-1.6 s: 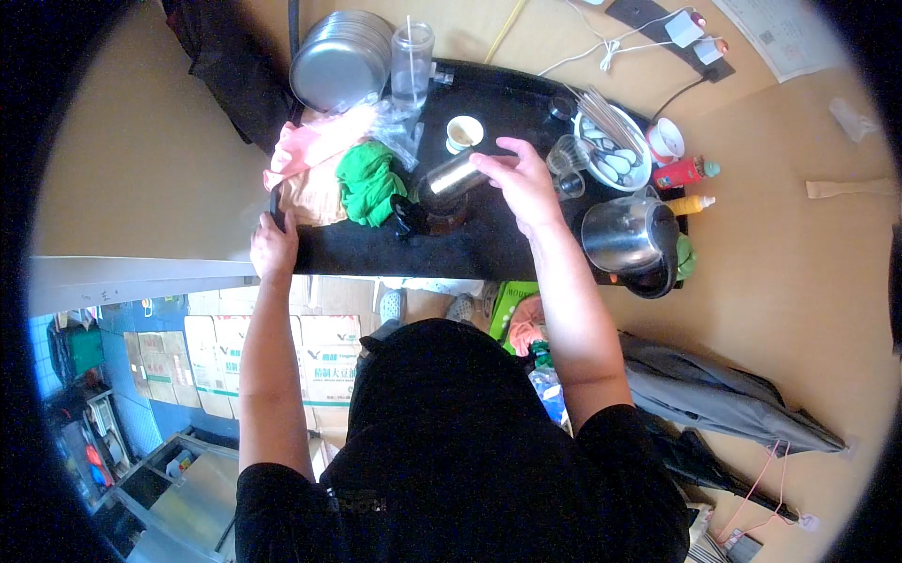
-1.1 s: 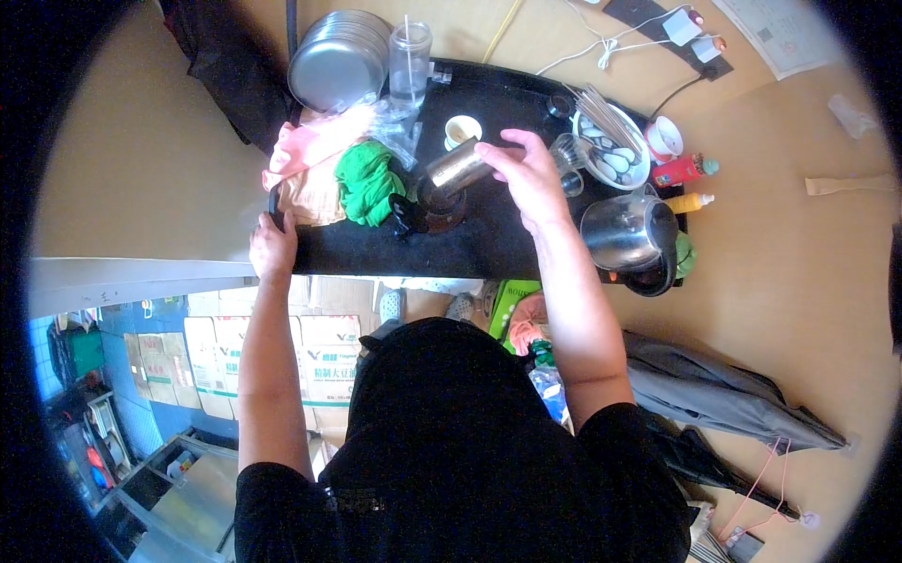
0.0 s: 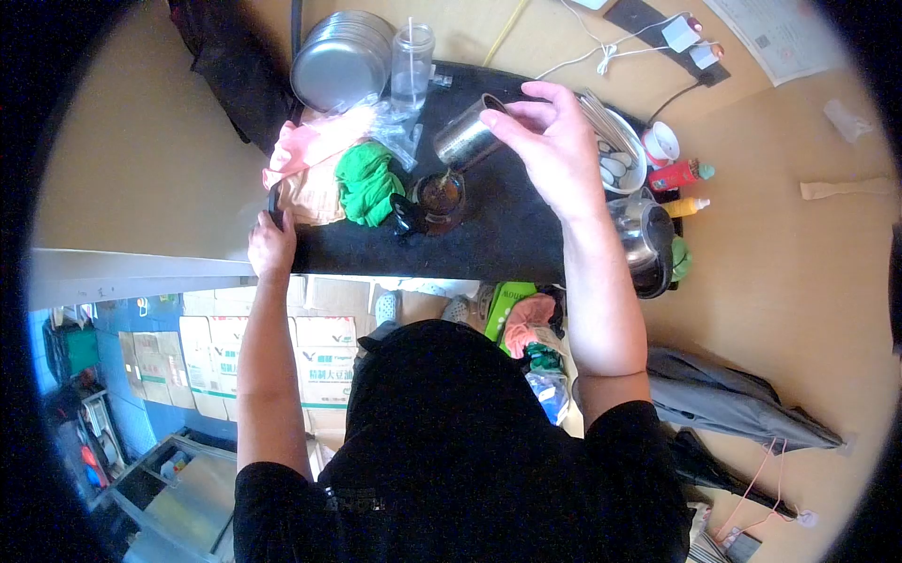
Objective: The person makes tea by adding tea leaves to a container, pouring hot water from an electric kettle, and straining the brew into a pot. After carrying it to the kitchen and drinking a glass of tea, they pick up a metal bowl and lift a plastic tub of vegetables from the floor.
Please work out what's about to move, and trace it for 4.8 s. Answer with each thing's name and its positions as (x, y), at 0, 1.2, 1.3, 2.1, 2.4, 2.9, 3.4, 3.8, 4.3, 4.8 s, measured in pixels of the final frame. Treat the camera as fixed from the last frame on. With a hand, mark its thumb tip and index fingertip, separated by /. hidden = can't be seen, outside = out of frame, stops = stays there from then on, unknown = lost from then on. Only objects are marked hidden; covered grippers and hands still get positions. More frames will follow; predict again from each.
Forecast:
cylindrical steel tea strainer: (469, 134) (465, 142) (464, 143) (465, 153) (465, 157) (473, 130) stops
glass teapot with black lid and handle: (438, 201) (438, 201) (438, 201) (438, 201) (438, 201) (438, 201) (438, 201) (438, 201) (439, 201) (426, 255)
small clear drinking glass: (568, 187) (568, 187) (568, 187) (568, 187) (568, 187) (568, 187) (558, 191) (510, 249) (547, 335) (559, 355)
left hand: (289, 211)/(270, 224) (288, 211)/(270, 223) (288, 210)/(269, 222) (289, 211)/(270, 224) (289, 210)/(270, 224) (288, 211)/(270, 224) (288, 214)/(267, 212) (309, 226)/(275, 198) (420, 230)/(421, 229) (415, 291)/(413, 287)
right hand: (484, 119)/(524, 90) (479, 130)/(520, 100) (479, 130)/(519, 101) (481, 140)/(513, 122) (481, 140)/(506, 135) (512, 159)/(551, 149) (542, 190)/(556, 192) (503, 255)/(515, 259) (572, 343)/(565, 335) (582, 345)/(568, 328)

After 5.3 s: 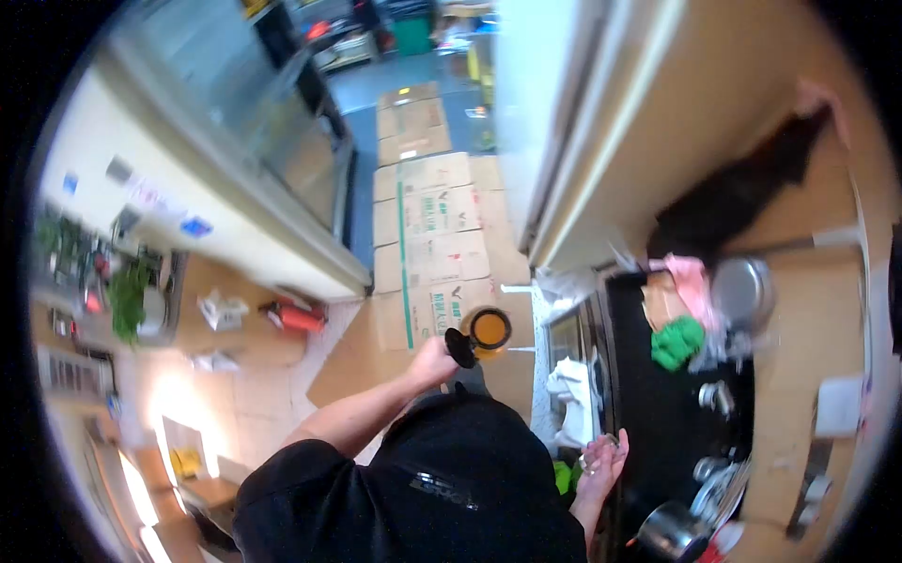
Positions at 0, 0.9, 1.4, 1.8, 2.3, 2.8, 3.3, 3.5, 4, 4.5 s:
glass teapot with black lid and handle: (485, 332) (317, 254) (309, 236) (335, 156) (342, 101) (348, 48) (352, 27) (346, 28) (320, 30) (297, 35)
small clear drinking glass: (600, 453) (437, 244) (412, 174) (440, 106) (438, 71) (465, 80) (445, 41) (431, 21) (399, 20) (375, 21)
left hand: (468, 356)/(464, 355) (314, 277)/(312, 274) (310, 250)/(310, 250) (337, 166)/(334, 169) (343, 106)/(340, 109) (342, 52)/(342, 54) (350, 29)/(351, 28) (345, 29)/(346, 28) (320, 30)/(320, 30) (299, 32)/(300, 32)
right hand: (608, 445)/(623, 433) (426, 232)/(446, 216) (400, 170)/(414, 157) (430, 102)/(439, 97) (432, 71)/(441, 65) (454, 81)/(467, 83) (438, 44)/(447, 45) (426, 24)/(432, 22) (400, 28)/(407, 28) (372, 23)/(376, 21)

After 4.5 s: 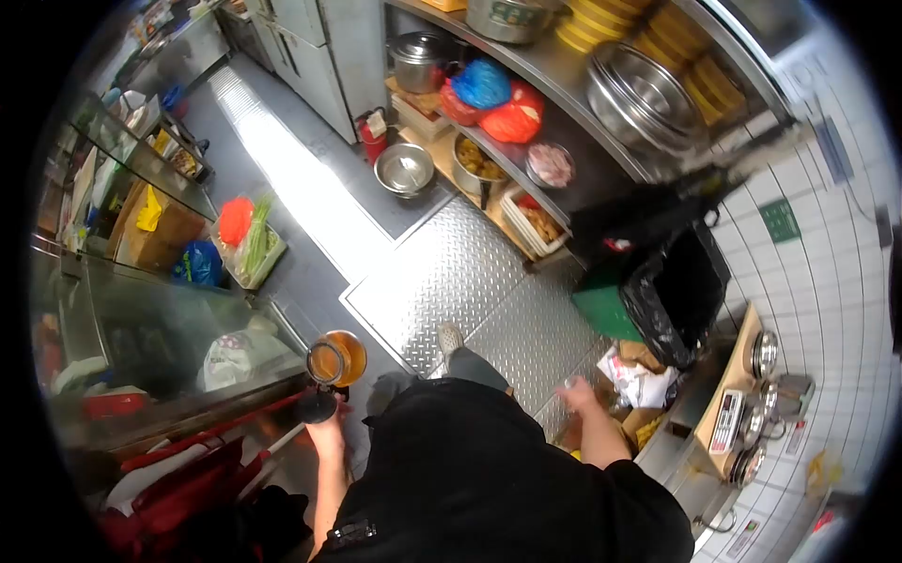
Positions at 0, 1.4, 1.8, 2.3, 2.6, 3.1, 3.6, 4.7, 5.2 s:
glass teapot with black lid and handle: (335, 360) (199, 132) (182, 103) (181, 53) (177, 48) (175, 44) (192, 12) outside outside
small clear drinking glass: (567, 390) hidden hidden (249, 37) (214, 24) (205, 10) outside outside outside
left hand: (333, 394)/(335, 396) (194, 128)/(193, 130) (179, 98)/(177, 100) (176, 53)/(175, 53) (173, 44)/(173, 46) (167, 43)/(170, 43) (182, 15)/(184, 16) outside outside
right hand: (558, 392)/(574, 379) (343, 111)/(353, 117) (289, 78)/(301, 81) (241, 41)/(252, 37) (213, 21)/(218, 23) (203, 9)/(208, 9) outside outside outside

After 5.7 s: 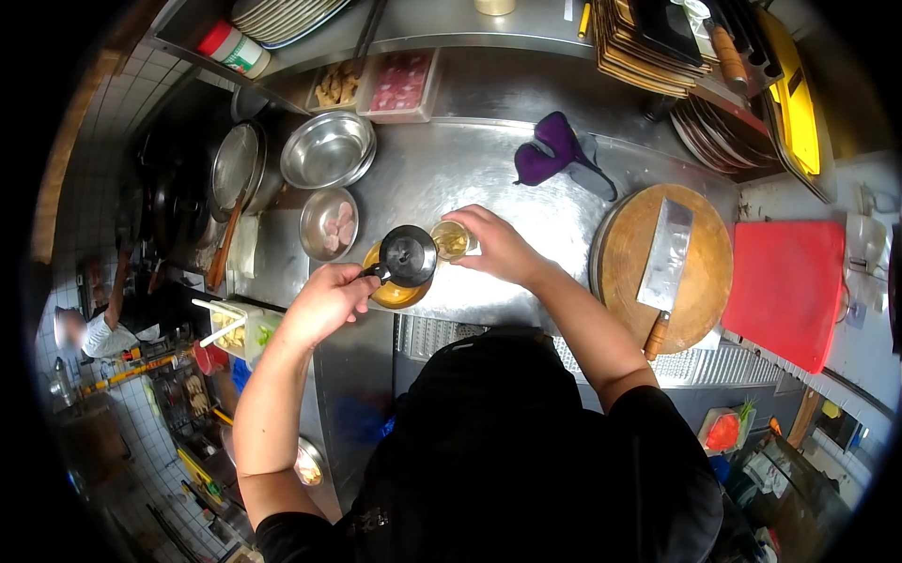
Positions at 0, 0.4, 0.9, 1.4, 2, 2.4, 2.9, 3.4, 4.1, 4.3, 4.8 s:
glass teapot with black lid and handle: (400, 270) (399, 272) (396, 272) (412, 191) outside outside outside stops
small clear drinking glass: (450, 241) (452, 243) (452, 244) (492, 152) (539, 26) (537, 31) (524, 48) (540, 71) outside stops
clear plastic bottle of pale seasoning: (495, 6) (495, 6) (495, 6) (495, 6) (495, 6) (495, 6) (495, 6) outside (295, 11) (321, 9) (327, 7)
left hand: (375, 279)/(370, 297) (376, 281)/(370, 299) (374, 282)/(370, 298) (358, 219)/(363, 239) outside/(379, 5) outside outside outside outside outside outside
right hand: (456, 260)/(445, 219) (457, 265)/(447, 222) (455, 268)/(444, 226) (478, 177)/(495, 126) (515, 31)/(555, 3) (515, 34)/(556, 4) (510, 52)/(552, 18) (528, 76)/(567, 41) outside outside (488, 9)/outside

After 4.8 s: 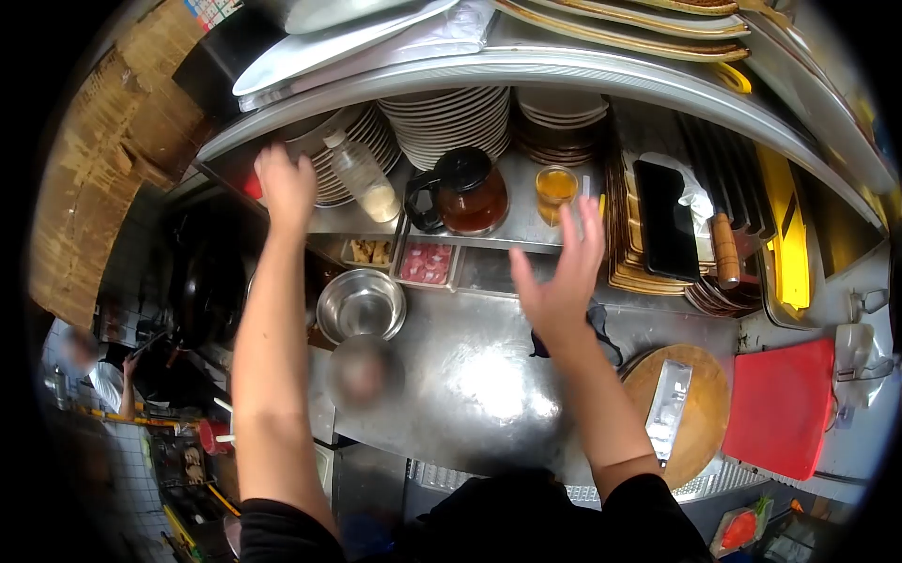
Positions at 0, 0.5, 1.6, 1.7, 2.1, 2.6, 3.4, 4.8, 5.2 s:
empty stainless steel bowl: (361, 307) (361, 307) (361, 307) (361, 307) (361, 307) (361, 307) (361, 307) (723, 547) (784, 534)
left hand: (304, 154)/(283, 138) (301, 122)/(294, 109) (434, 236)/(392, 197) (444, 237)/(399, 203) (454, 225)/(409, 188) (427, 417)/(405, 386) (378, 450)/(359, 428) outside (765, 541)/(777, 535)
right hand: (517, 249)/(564, 206) (526, 368)/(544, 335) (474, 197)/(510, 162) (464, 179)/(499, 154) (411, 169)/(446, 132) (471, 412)/(461, 368) (514, 556)/(532, 538) outside outside

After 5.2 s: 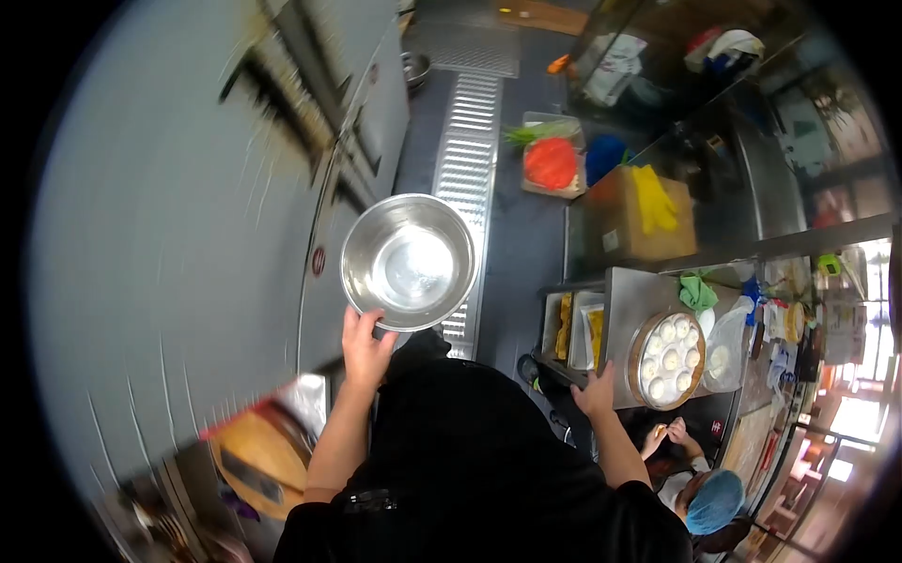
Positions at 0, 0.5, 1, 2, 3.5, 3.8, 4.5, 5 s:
empty stainless steel bowl: (409, 262) (483, 81) outside outside hidden hidden hidden hidden
left hand: (394, 329)/(381, 313) (454, 115)/(449, 100) (464, 2)/outside outside (499, 31)/(498, 40) (553, 53)/(556, 58) (540, 31)/(544, 35) (536, 50)/(540, 53)
right hand: (572, 387)/(589, 367) (569, 352)/(589, 352) (569, 181)/(577, 179) (551, 43)/(558, 47) outside outside (444, 21)/(437, 32) (426, 17)/(419, 24)

